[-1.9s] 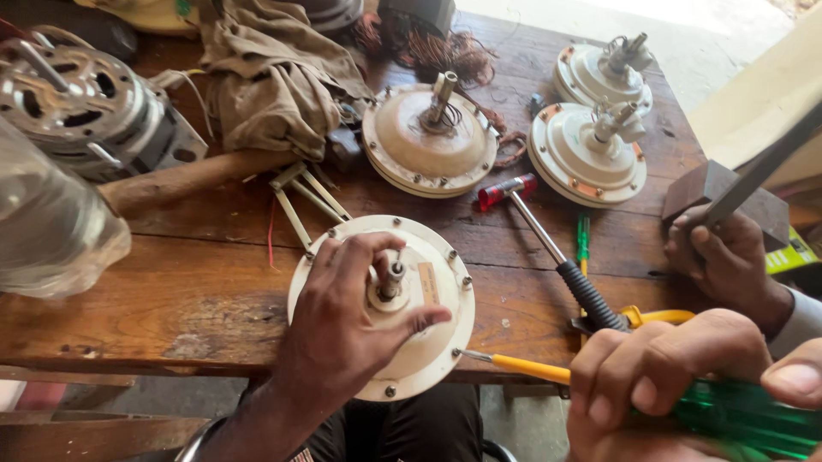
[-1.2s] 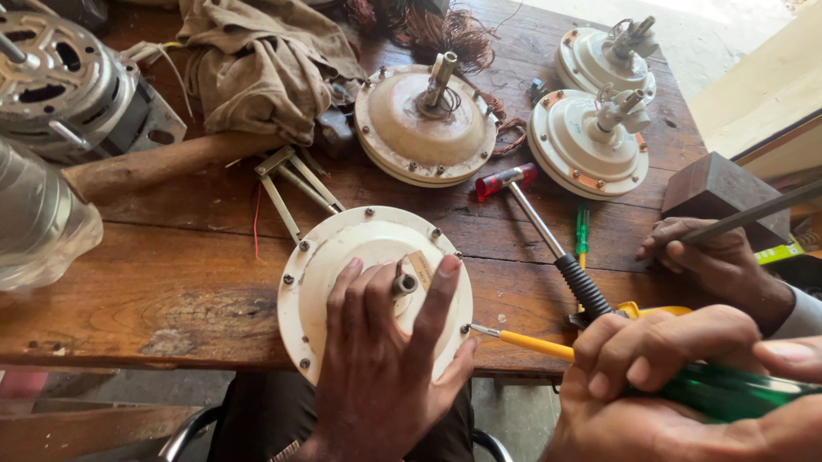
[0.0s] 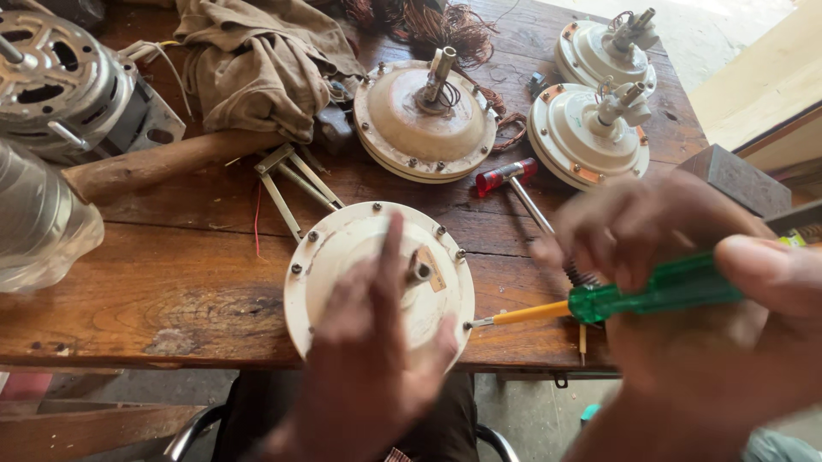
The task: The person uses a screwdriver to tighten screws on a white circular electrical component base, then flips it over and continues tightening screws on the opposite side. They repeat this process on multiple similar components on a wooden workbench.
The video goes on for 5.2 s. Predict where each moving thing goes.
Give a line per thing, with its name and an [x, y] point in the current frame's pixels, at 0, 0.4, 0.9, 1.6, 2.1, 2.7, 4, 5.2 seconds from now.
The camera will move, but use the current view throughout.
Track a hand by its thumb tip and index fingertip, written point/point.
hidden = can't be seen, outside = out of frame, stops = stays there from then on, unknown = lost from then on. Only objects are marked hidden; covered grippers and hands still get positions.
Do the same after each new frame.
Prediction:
large screwdriver with green handle and yellow shaft: [575, 305] [568, 331] [545, 316] [662, 402] [629, 386] [637, 397] [594, 413] [579, 349]
left hand: [459, 318]/[409, 217] [417, 298]/[372, 207] [422, 282]/[374, 200] [400, 294]/[400, 262] [417, 285]/[384, 273] [393, 297]/[411, 262] [464, 359]/[460, 272] [428, 287]/[381, 190]
right hand: [769, 262]/[651, 297] [752, 325]/[691, 358] [741, 376]/[666, 370] outside [779, 390]/[751, 413] [797, 441]/[762, 452] [690, 417]/outside [775, 332]/[667, 347]

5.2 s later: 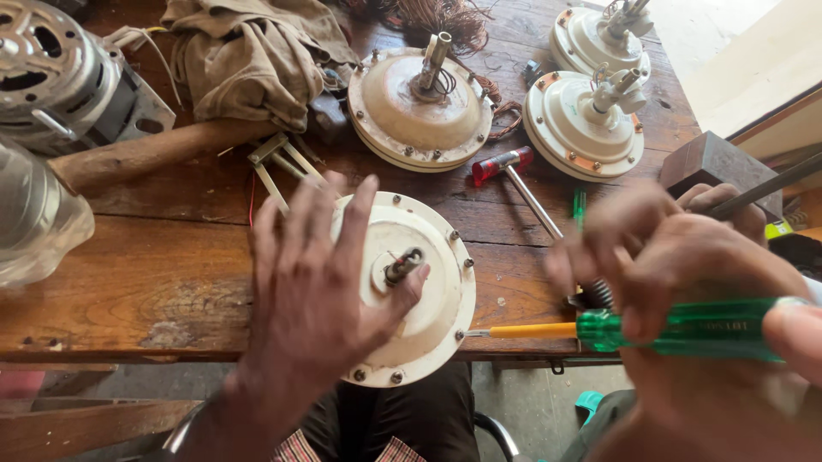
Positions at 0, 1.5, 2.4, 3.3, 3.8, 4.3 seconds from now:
large screwdriver with green handle and yellow shaft: [581, 330] [582, 329] [569, 285] [602, 346] [589, 339] [571, 332]
left hand: [426, 275]/[377, 177] [420, 290]/[372, 211] [412, 283]/[368, 209] stops
right hand: [778, 305]/[668, 325] [697, 282]/[628, 311] [789, 263]/[668, 309] [775, 279]/[668, 303] [729, 342]/[650, 351] [697, 343]/[639, 363]

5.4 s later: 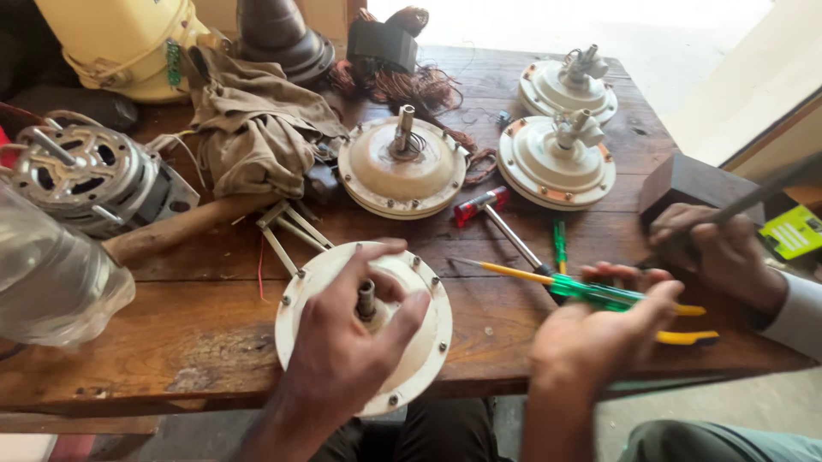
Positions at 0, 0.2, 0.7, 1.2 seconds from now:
white round fan motor housing: [365, 326] [365, 332] [370, 404] [377, 440]
large screwdriver with green handle and yellow shaft: [552, 282] [527, 282] [497, 340] [497, 340]
left hand: [413, 295]/[391, 253] [431, 260]/[419, 285] [390, 281]/[339, 366] [242, 252]/[151, 453]
right hand: [685, 213]/[640, 226] [685, 239]/[649, 248] [768, 210]/[717, 211] [713, 223]/[672, 230]

